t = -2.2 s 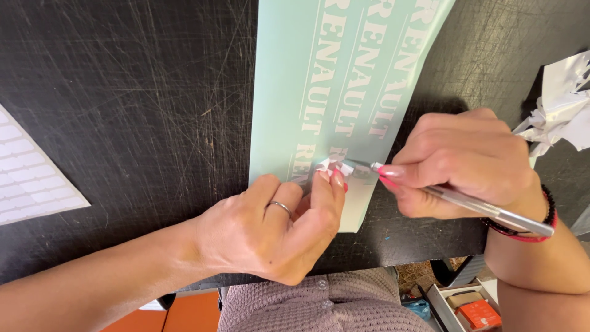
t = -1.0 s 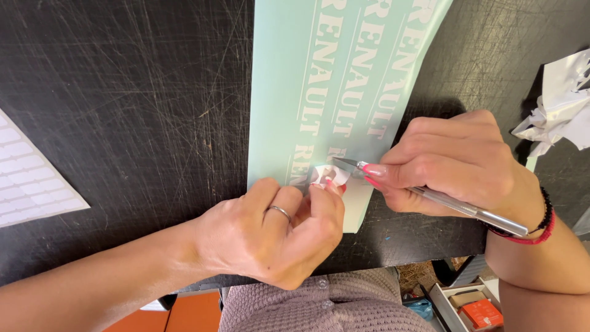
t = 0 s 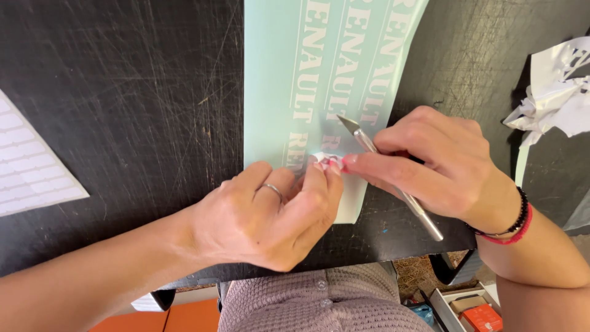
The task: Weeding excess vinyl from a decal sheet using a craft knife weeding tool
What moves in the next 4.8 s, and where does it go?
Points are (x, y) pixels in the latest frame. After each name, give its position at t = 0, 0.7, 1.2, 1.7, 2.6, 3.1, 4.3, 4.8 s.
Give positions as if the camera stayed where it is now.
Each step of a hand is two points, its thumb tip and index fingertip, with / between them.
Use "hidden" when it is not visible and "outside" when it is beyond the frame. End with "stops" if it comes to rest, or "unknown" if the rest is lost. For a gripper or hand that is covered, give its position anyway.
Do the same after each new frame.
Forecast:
silver craft knife: (392, 177) (398, 164) (406, 161) (390, 234) (361, 215) stops
mint green Renault decal sheet: (321, 95) (291, 84) (304, 88) stops
white strip of excess vinyl: (328, 162) (337, 146) (334, 147) (330, 149) (335, 151) (331, 139) (329, 134) (334, 143)
left hand: (311, 191)/(335, 167) (275, 162)/(318, 156) (306, 145)/(310, 139) (312, 144)/(312, 145) (314, 150)/(321, 150) (310, 140)/(316, 138) (308, 138)/(317, 137) (313, 147)/(318, 145)
right hand: (359, 157)/(350, 158) (365, 134)/(357, 146) (362, 144)/(360, 140) (370, 223)/(366, 212) (349, 192)/(351, 199) (348, 197)/(349, 200) (347, 196)/(347, 198) (343, 198)/(346, 198)

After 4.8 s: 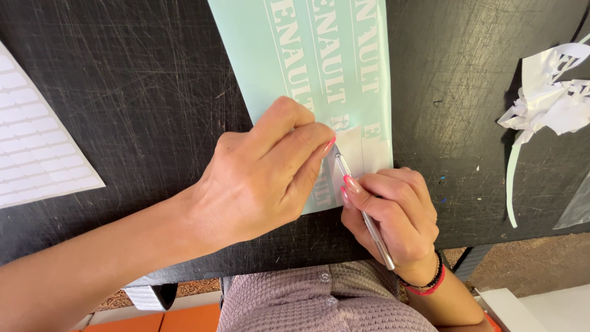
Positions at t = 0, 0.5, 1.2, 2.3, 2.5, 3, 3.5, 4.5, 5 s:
left hand: (324, 139)/(328, 138) (333, 164)/(329, 158) (316, 155)/(327, 142) (313, 129)/(323, 135) (310, 128)/(322, 135) (309, 128)/(323, 133) (308, 126)/(321, 135) (319, 148)/(326, 141) (304, 122)/(319, 132)

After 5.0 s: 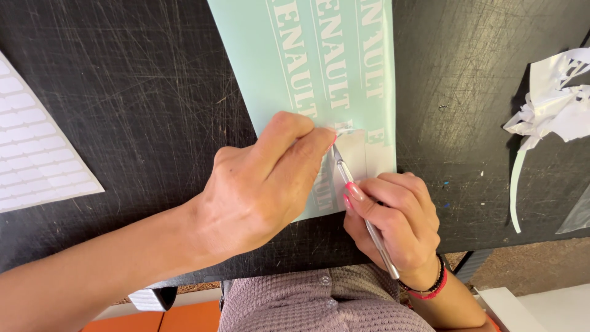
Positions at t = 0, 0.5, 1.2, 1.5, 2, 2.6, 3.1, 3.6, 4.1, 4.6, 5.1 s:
silver craft knife: (365, 212) (365, 212) (373, 227) (414, 230) (465, 199) (481, 75) (476, 90) (502, 92) (399, 72) stops
mint green Renault decal sheet: (317, 92) (317, 92) (317, 92) (317, 92) (342, 91) (342, 80) stops
white strip of excess vinyl: (345, 134) (349, 141) (347, 152) (348, 152) (345, 156) (349, 150) (348, 147) (344, 150) (340, 157) (338, 161) (335, 165)
left hand: (307, 127)/(322, 137) (318, 144)/(327, 149) (337, 167)/(315, 185) (345, 175)/(323, 173) (327, 167)/(321, 170) (329, 197)/(332, 162) (331, 196)/(332, 166) (331, 172)/(328, 168) (328, 182)/(325, 174) (326, 212)/(328, 191) (323, 213)/(321, 201)
right hand: (351, 195)/(356, 197) (349, 195)/(355, 196) (357, 209)/(364, 206) (399, 215)/(404, 215) (440, 190)/(436, 166) (422, 112)/(397, 108) (415, 118)/(394, 114) (460, 105)/(433, 107) (330, 133)/(383, 73) (327, 132)/(382, 74) (325, 134)/(377, 75)

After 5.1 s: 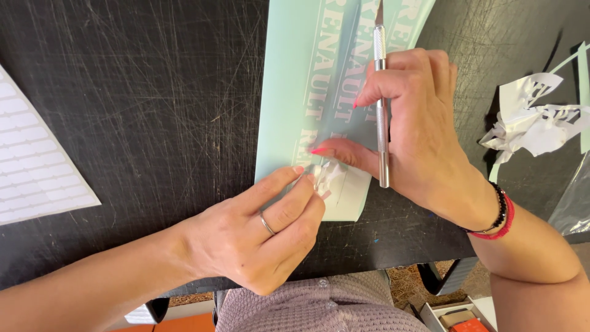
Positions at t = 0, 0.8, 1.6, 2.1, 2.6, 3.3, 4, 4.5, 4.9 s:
silver craft knife: (382, 92) (380, 98) (378, 100) (378, 100) (385, 99) (452, 184) stops
white strip of excess vinyl: (326, 178) (338, 167) (333, 175) (329, 178) (329, 176) (334, 172) stops
left hand: (315, 224)/(313, 212) (319, 166)/(323, 152) (341, 189)/(327, 194) (334, 201)/(329, 192) (335, 193)/(332, 185) (339, 197)/(339, 181) (342, 190)/(338, 182) (341, 190)/(334, 186) (342, 190)/(331, 191)
right hand: (317, 148)/(364, 95) (321, 150)/(363, 95) (321, 148)/(363, 97) (320, 147)/(363, 95) (332, 154)/(369, 92) (385, 176)/(405, 178) (387, 169)/(410, 172) (383, 170)/(406, 172) (386, 172)/(404, 174)

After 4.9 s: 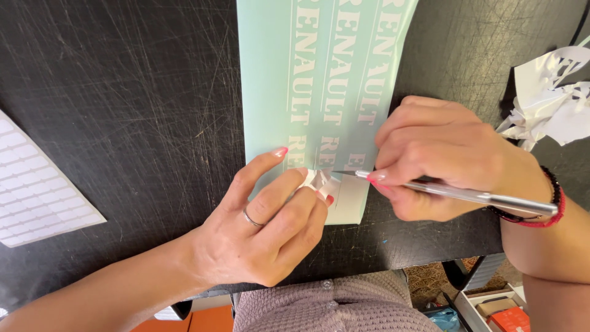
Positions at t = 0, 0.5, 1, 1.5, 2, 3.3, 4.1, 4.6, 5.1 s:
silver craft knife: (447, 190) (425, 195) (420, 192) (426, 190) (376, 141) (371, 141) (460, 196) (426, 213) (421, 211)
white strip of excess vinyl: (320, 183) (320, 182) (322, 186) (321, 184) (317, 187) (316, 202) (320, 208) (322, 207) (323, 202)
left hand: (328, 201)/(317, 203) (332, 199)/(315, 199) (326, 211)/(321, 210) (324, 211)/(324, 204) (318, 215)/(319, 208) (321, 240)/(329, 219) (325, 256)/(328, 231) (323, 253)/(330, 228) (328, 243)/(327, 228)
right hand: (374, 180)/(394, 180) (362, 181)/(387, 183) (358, 179)/(385, 179) (371, 181)/(361, 170) (324, 161)/(365, 131) (316, 175)/(355, 124) (423, 176)/(389, 154) (361, 206)/(383, 208) (355, 201)/(380, 202)

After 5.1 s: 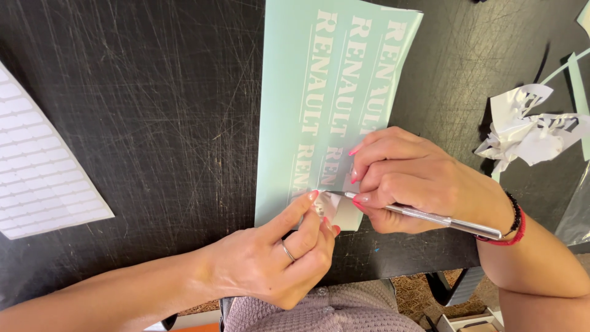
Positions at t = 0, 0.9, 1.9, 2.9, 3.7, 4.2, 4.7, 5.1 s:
left hand: (330, 241)/(329, 229) (335, 236)/(313, 240) (337, 239)/(326, 233) (330, 250)/(326, 237) (335, 244)/(323, 239) (336, 238)/(325, 235) (337, 241)/(326, 238) (335, 256)/(326, 246)
right hand: (356, 204)/(378, 205) (359, 203)/(382, 205) (359, 205)/(374, 204) (362, 199)/(387, 205) (363, 200)/(391, 204) (359, 199)/(382, 203) stops

